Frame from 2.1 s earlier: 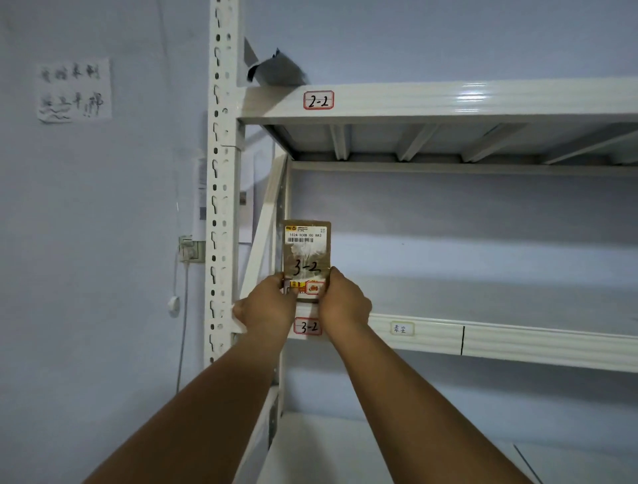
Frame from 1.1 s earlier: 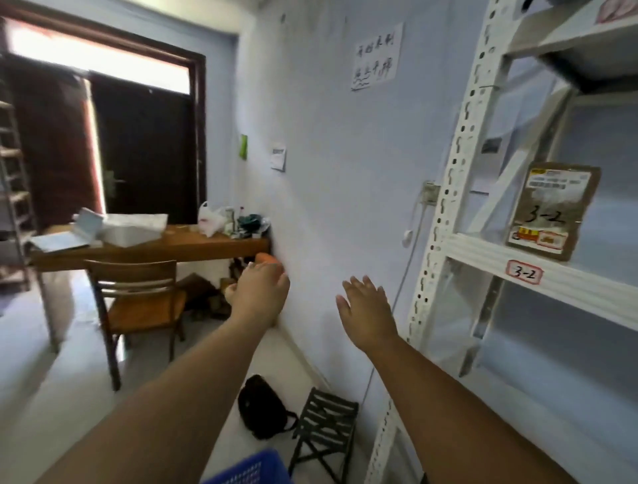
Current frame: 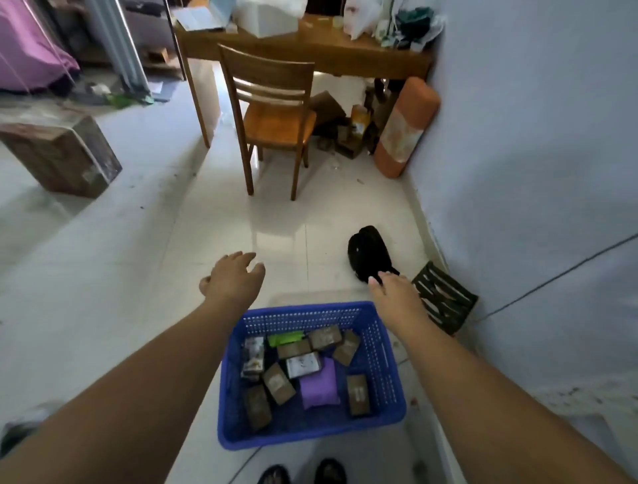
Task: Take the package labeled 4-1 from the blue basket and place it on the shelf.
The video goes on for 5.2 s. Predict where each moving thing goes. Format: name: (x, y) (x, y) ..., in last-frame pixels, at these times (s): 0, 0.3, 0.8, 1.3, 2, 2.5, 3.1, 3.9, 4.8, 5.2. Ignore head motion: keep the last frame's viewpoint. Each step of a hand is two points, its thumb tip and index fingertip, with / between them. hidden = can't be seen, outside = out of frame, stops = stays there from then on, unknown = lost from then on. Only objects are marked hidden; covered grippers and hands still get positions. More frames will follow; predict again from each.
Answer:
cardboard box labeled 4-1 or 4-2: (278, 383) (278, 383) (278, 383) (282, 386) (294, 280) (299, 221) (363, 31) (398, 43) outside outside
left hand: (258, 260)/(253, 248) (255, 339)/(250, 337) (277, 398)/(276, 405) (277, 391)/(274, 397) (283, 304)/(276, 274) (284, 200)/(282, 174) (326, 69)/(317, 16) (349, 96)/(352, 58) outside outside
right hand: (373, 281)/(378, 276) (324, 338)/(325, 341) (290, 396)/(287, 393) (289, 392)/(293, 393) (319, 247)/(302, 272) (321, 198)/(321, 165) (377, 87)/(372, 70) (411, 109)/(412, 81) outside outside

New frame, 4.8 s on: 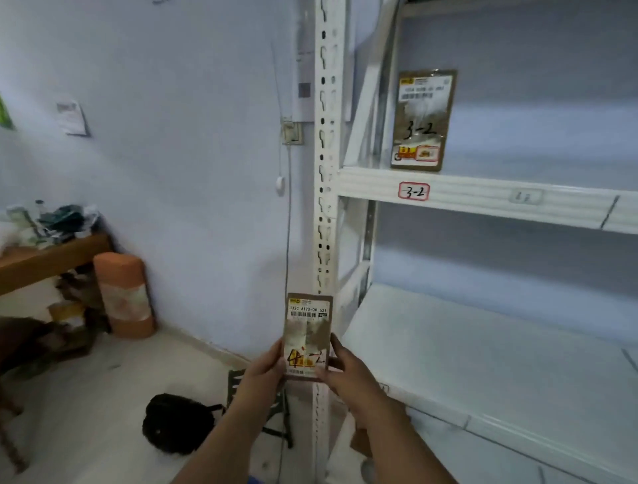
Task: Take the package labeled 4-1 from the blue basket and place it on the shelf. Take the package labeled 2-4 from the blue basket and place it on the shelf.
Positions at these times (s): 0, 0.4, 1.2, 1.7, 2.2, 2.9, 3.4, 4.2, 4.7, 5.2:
cardboard box labeled 4-1 or 4-2: (307, 336) (377, 322) (379, 334) (379, 333) hidden hidden hidden hidden hidden hidden
left hand: (284, 363)/(296, 343) (357, 341)/(367, 327) (358, 347)/(370, 347) (352, 338)/(350, 321) (120, 340)/(131, 347) outside outside outside outside outside
right hand: (315, 370)/(327, 332) (384, 353)/(392, 319) (378, 354)/(386, 330) (378, 335)/(412, 307) (206, 322)/(208, 325) (56, 462)/(65, 463) outside outside outside outside

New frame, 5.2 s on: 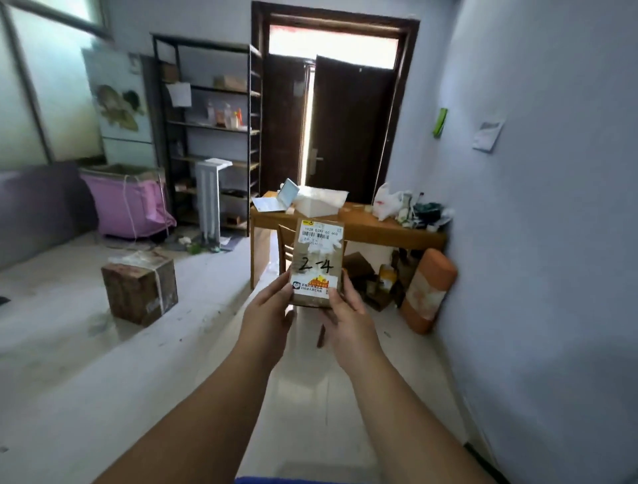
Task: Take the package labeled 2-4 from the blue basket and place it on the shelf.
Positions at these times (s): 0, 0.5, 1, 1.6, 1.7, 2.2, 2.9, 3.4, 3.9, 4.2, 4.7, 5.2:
cardboard box labeled 2-4: (317, 263) (412, 255) outside hidden hidden hidden hidden hidden hidden hidden hidden hidden
left hand: (294, 294)/(299, 276) (387, 289)/(383, 269) outside unknown
right hand: (328, 293)/(332, 271) (423, 290)/(431, 263) outside unknown

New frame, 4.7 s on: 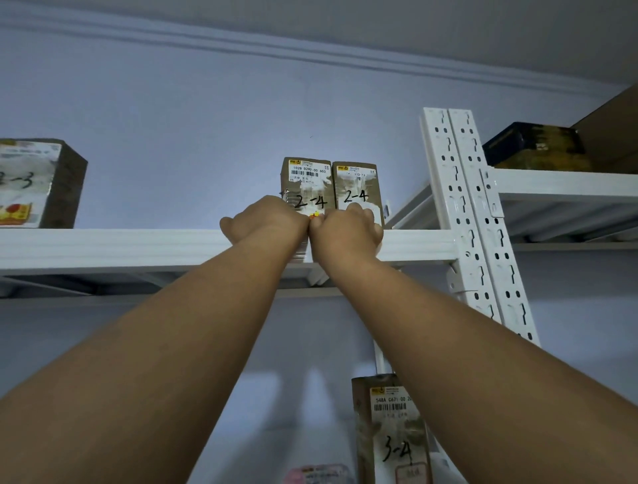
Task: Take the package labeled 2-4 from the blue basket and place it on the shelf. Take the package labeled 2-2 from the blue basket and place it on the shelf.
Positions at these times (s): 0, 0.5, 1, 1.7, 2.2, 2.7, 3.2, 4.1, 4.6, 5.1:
left hand: (299, 219)/(285, 229) (238, 233)/(230, 202) unknown
right hand: (326, 210)/(328, 221) (260, 263)/(274, 233) unknown

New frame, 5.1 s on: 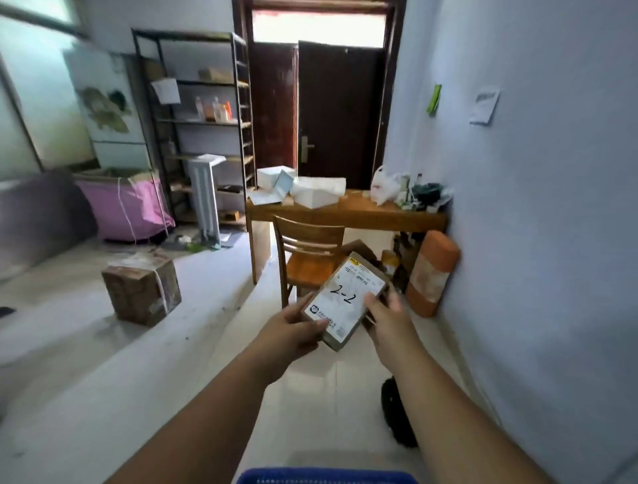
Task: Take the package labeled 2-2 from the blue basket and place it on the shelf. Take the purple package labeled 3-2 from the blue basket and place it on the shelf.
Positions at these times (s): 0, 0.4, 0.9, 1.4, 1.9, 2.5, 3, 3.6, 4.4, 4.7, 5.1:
cardboard box labeled 2-2: (345, 300) (356, 219) (369, 245) (599, 207) hidden hidden hidden hidden hidden hidden hidden
left hand: (326, 327)/(323, 298) (324, 248)/(336, 231) (339, 283)/(349, 263) (553, 256)/(560, 228) unknown
right hand: (361, 295)/(374, 276) (367, 256)/(382, 216) (385, 283)/(398, 242) (629, 263)/outside unknown

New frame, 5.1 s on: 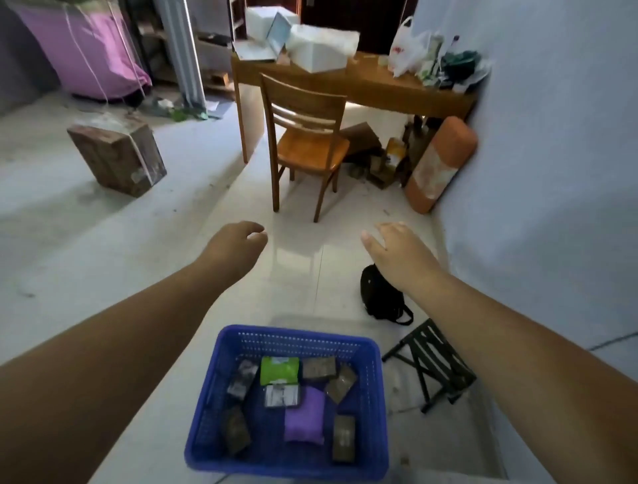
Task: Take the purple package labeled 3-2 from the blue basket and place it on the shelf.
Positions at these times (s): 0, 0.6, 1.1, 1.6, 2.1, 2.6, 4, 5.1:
purple mailer bag labeled 3-2: (305, 417) (305, 417) (305, 422) (313, 408) (314, 272) (328, 138) hidden hidden
left hand: (263, 231)/(264, 228) (279, 415)/(281, 421) (289, 431)/(291, 432) (293, 413)/(297, 388) (296, 271)/(299, 270) (279, 112)/(294, 119) unknown
right hand: (364, 232)/(377, 225) (318, 417)/(320, 419) (310, 436)/(316, 440) (326, 416)/(321, 415) (345, 265)/(346, 273) (379, 147)/(368, 147) unknown

